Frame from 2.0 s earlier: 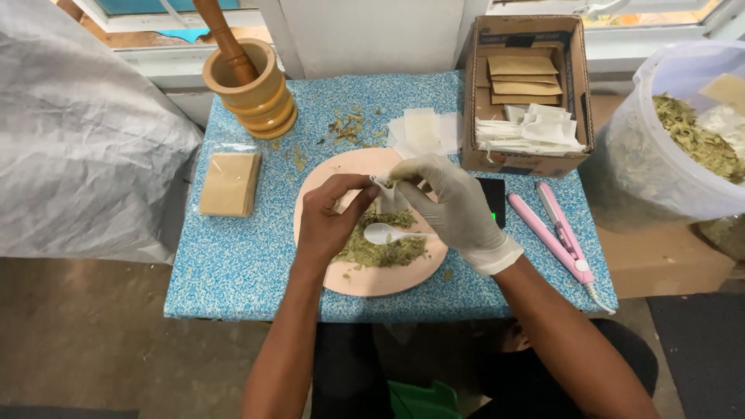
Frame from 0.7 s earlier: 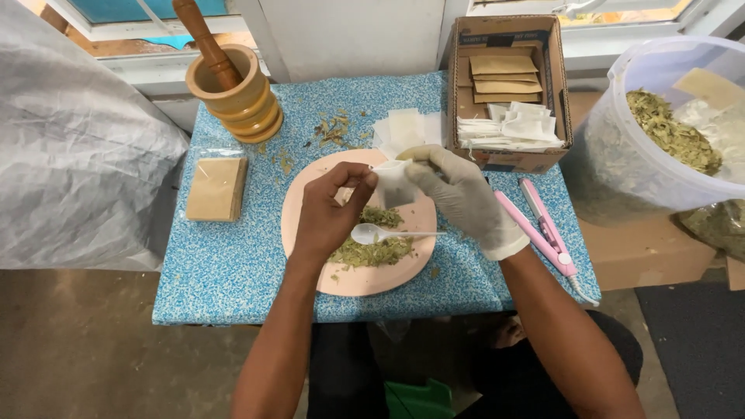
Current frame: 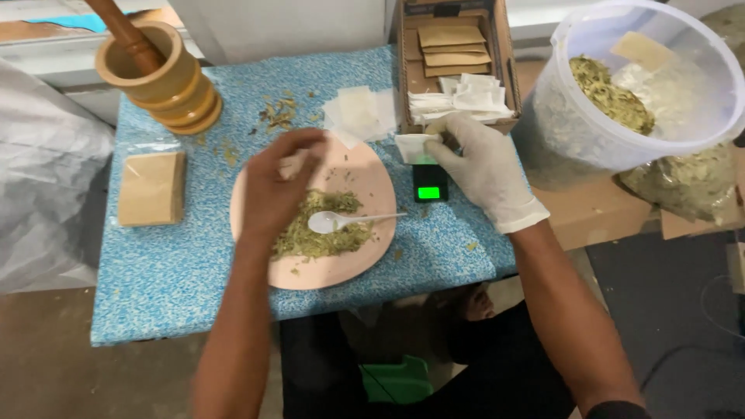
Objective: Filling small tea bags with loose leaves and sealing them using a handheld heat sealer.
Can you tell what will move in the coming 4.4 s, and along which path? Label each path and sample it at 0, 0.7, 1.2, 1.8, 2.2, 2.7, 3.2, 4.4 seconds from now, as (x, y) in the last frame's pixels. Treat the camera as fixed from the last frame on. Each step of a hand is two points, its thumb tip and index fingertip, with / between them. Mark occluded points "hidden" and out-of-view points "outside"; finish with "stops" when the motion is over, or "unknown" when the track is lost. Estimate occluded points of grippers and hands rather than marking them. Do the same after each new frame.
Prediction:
small white tea bag: (417, 148) (408, 171) (414, 168) (414, 168) (414, 168) (405, 172) (393, 169) (257, 135)
left hand: (321, 155)/(329, 135) (236, 203)/(229, 185) (229, 197)/(226, 187) (215, 198)/(216, 190) (216, 199)/(218, 190) (215, 200)/(217, 191) (195, 196)/(199, 182) (251, 141)/(259, 111)
right hand: (426, 146)/(428, 135) (421, 172)/(426, 151) (538, 144)/(528, 139) (495, 145)/(485, 137) (411, 189)/(407, 168) (412, 193)/(406, 166) (395, 155)/(398, 139) (360, 186)/(367, 173)

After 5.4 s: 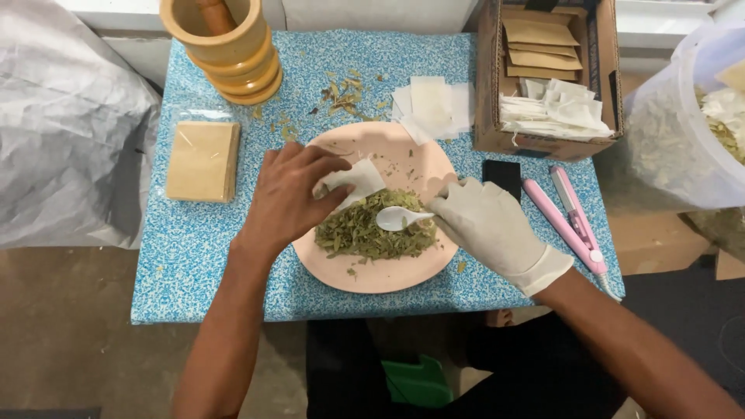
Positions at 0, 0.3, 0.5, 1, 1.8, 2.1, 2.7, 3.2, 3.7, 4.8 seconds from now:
small white tea bag: (357, 182) (362, 180) (363, 178) (364, 177) (372, 190) (370, 199) (353, 179) (355, 182) stops
white plastic spoon: (409, 218) (432, 187) (444, 184) (404, 208) (430, 181) (419, 180) (403, 179) (420, 178) (406, 169) (414, 214)
left hand: (347, 189)/(348, 170) (355, 195)/(352, 172) (354, 187)/(344, 183) (359, 183)/(352, 177) (368, 192)/(366, 186) (371, 206)/(363, 198) (346, 183)/(345, 175) (350, 188)/(351, 179) (357, 199)/(357, 189) (355, 193)/(353, 189)
right hand: (433, 213)/(444, 212) (456, 193)/(462, 195) (472, 184)/(479, 189) (427, 208)/(429, 203) (468, 174)/(452, 170) (484, 160)/(430, 135) (423, 175)/(421, 186) (450, 173)/(436, 170) (437, 162)/(429, 160) (434, 215)/(425, 206)

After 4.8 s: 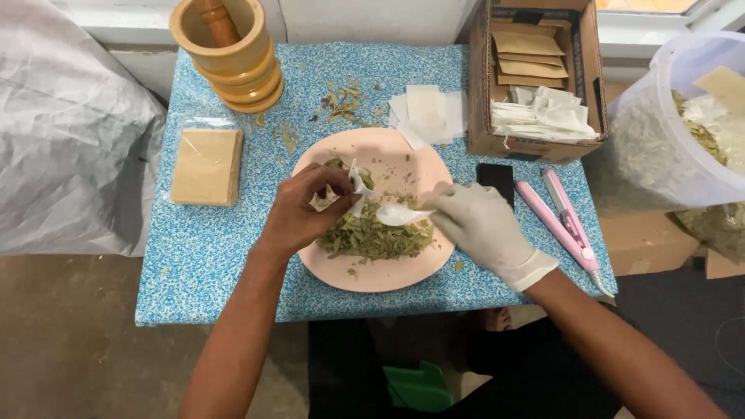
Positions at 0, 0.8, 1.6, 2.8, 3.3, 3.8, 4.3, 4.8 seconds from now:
small white tea bag: (359, 185) (360, 189) (363, 183) (363, 176) (368, 179) (373, 182) (502, 151) (485, 176)
left hand: (354, 194)/(353, 189) (354, 197)/(355, 194) (353, 198)/(347, 180) (341, 176)/(345, 171) (347, 177)/(351, 173) (345, 181)/(349, 177) (309, 151)/(317, 146) (307, 152)/(315, 147)
right hand: (431, 215)/(422, 208) (370, 181)/(362, 170) (380, 183)/(377, 174) (382, 176)/(381, 163) (386, 177)/(378, 144) (385, 192)/(388, 176) (515, 158)/(523, 146) (516, 172)/(520, 153)

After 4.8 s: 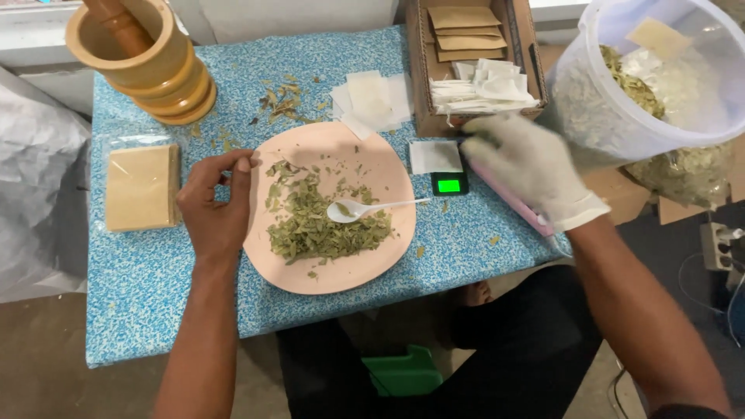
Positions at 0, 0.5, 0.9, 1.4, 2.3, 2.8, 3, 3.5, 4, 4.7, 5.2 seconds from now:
small white tea bag: (435, 156) (435, 156) (435, 156) (429, 162) (419, 129) (352, 158) (345, 164) (340, 175) (354, 170) (328, 174) (338, 196)
left hand: (242, 158)/(249, 151) (214, 155)/(228, 158) (198, 153)/(217, 156) (206, 146)/(220, 161) (196, 196)/(208, 170) (197, 198)/(216, 173) (203, 197)/(218, 172) (207, 199)/(218, 177) (336, 194)/(308, 150) (320, 192)/(306, 143) (338, 212)/(333, 171)
right hand: (461, 149)/(464, 130) (545, 145)/(534, 141) (542, 150)/(532, 143) (445, 181)/(443, 152) (433, 122)/(429, 116) (357, 147)/(349, 140) (354, 152)/(345, 147) (349, 162)/(343, 159) (355, 174)/(370, 160) (332, 197)/(333, 149) (345, 177)/(334, 164)

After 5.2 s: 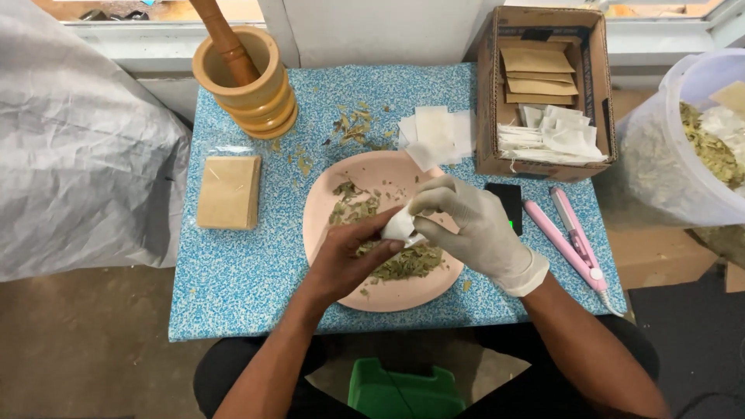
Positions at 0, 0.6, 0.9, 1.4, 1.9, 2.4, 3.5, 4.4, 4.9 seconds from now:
small white tea bag: (399, 226) (396, 227) (402, 231) (389, 227) (384, 225) (372, 218) (395, 222) (412, 245) (377, 213)
left hand: (402, 246)/(402, 208) (394, 244)/(399, 217) (397, 243)/(403, 212) (390, 249)/(392, 202) (394, 251)/(389, 197) (366, 229)/(388, 208) (388, 227)/(408, 226) (405, 254)/(409, 242) (372, 226)/(377, 209)
right hand: (413, 216)/(407, 205) (418, 238)/(401, 211) (405, 241)/(400, 233) (421, 228)/(414, 195) (397, 235)/(384, 203) (427, 200)/(413, 175) (411, 239)/(397, 202) (427, 249)/(407, 191) (550, 236)/(594, 202)

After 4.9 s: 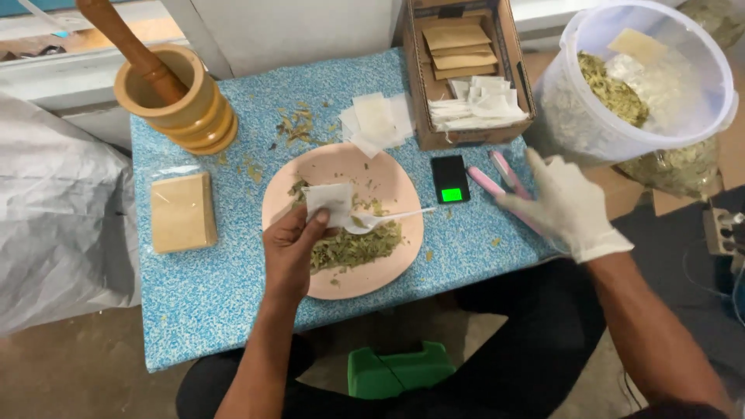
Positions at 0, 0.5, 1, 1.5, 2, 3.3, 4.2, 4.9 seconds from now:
small white tea bag: (329, 204) (338, 208) (337, 202) (334, 206) (343, 204) (349, 223) (349, 209) (346, 213)
pink handheld heat sealer: (511, 196) (509, 194) (369, 198) (363, 196) (372, 192) (380, 216) (381, 193) (374, 192)
left hand: (326, 216)/(329, 200) (332, 219)/(321, 188) (327, 214)/(312, 180) (330, 211)/(312, 177) (343, 208)/(327, 179) (316, 200)/(324, 196) (354, 222)/(350, 208) (349, 220)/(349, 207)
right hand: (492, 196)/(525, 159) (506, 211)/(497, 183) (358, 225)/(355, 175) (353, 217)/(346, 177) (358, 210)/(350, 177) (381, 232)/(361, 204) (376, 209)/(366, 176) (374, 203)/(360, 166)

